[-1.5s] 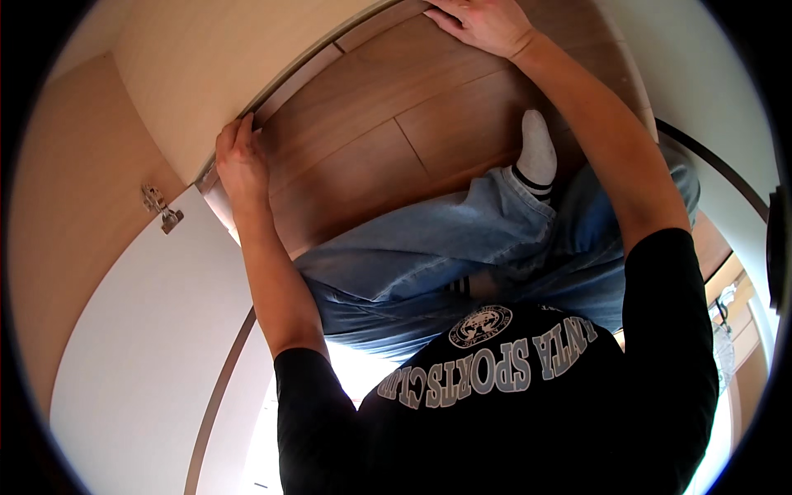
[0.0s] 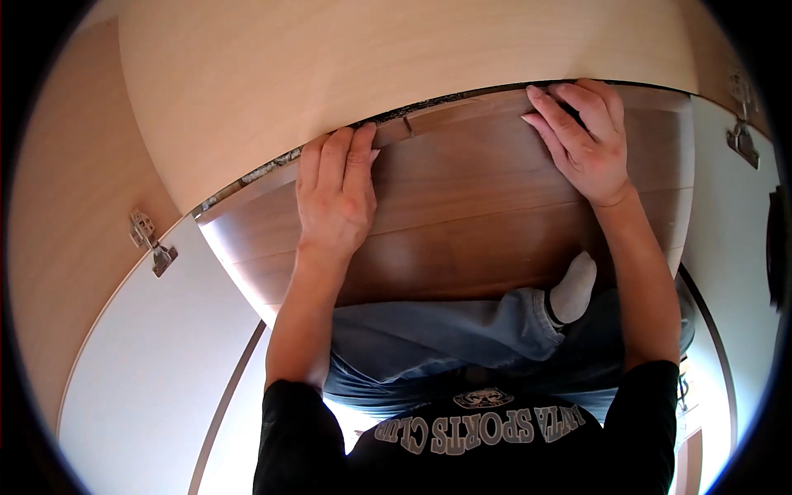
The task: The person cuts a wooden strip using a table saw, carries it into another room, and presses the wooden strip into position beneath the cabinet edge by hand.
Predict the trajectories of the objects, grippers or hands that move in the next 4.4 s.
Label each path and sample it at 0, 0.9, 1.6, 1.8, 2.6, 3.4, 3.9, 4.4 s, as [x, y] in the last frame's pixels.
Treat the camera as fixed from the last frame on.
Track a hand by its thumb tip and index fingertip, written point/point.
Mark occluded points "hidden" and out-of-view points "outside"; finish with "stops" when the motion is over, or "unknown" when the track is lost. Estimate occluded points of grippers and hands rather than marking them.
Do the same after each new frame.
long narrow brown wooden strip: [415, 124] [363, 154] [362, 172] [353, 182] [340, 210] [358, 171] [343, 201] [362, 189]
left hand: [363, 152]/[370, 127] [239, 226]/[210, 228] [245, 217]/[214, 225] [244, 221]/[216, 231] [258, 217]/[225, 225] [231, 243]/[219, 233] [245, 234]/[214, 235] [257, 223]/[218, 229]
right hand: [536, 117]/[534, 92] [524, 128]/[520, 110] [492, 156]/[492, 132] [437, 183]/[445, 151] [418, 201]/[412, 183] [392, 183]/[383, 166] [407, 196]/[399, 176] [409, 196]/[400, 180]

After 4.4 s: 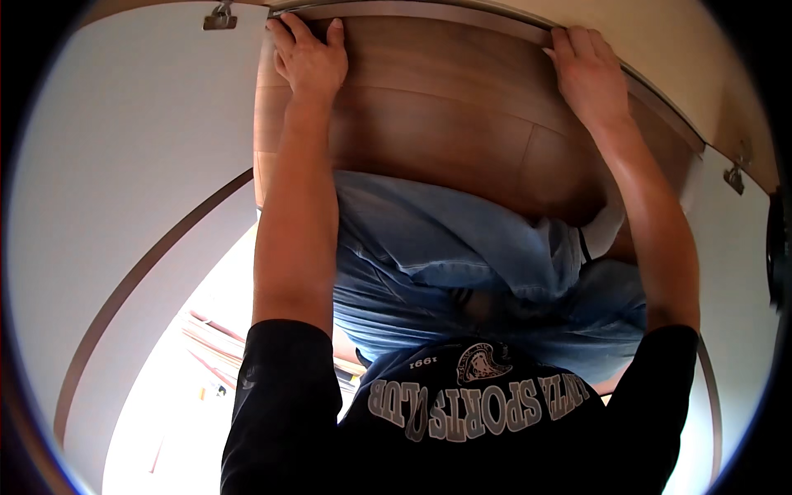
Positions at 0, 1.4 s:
long narrow brown wooden strip: [507, 26] [526, 32]
right hand: [550, 49]/[555, 32] [597, 96]/[604, 69]

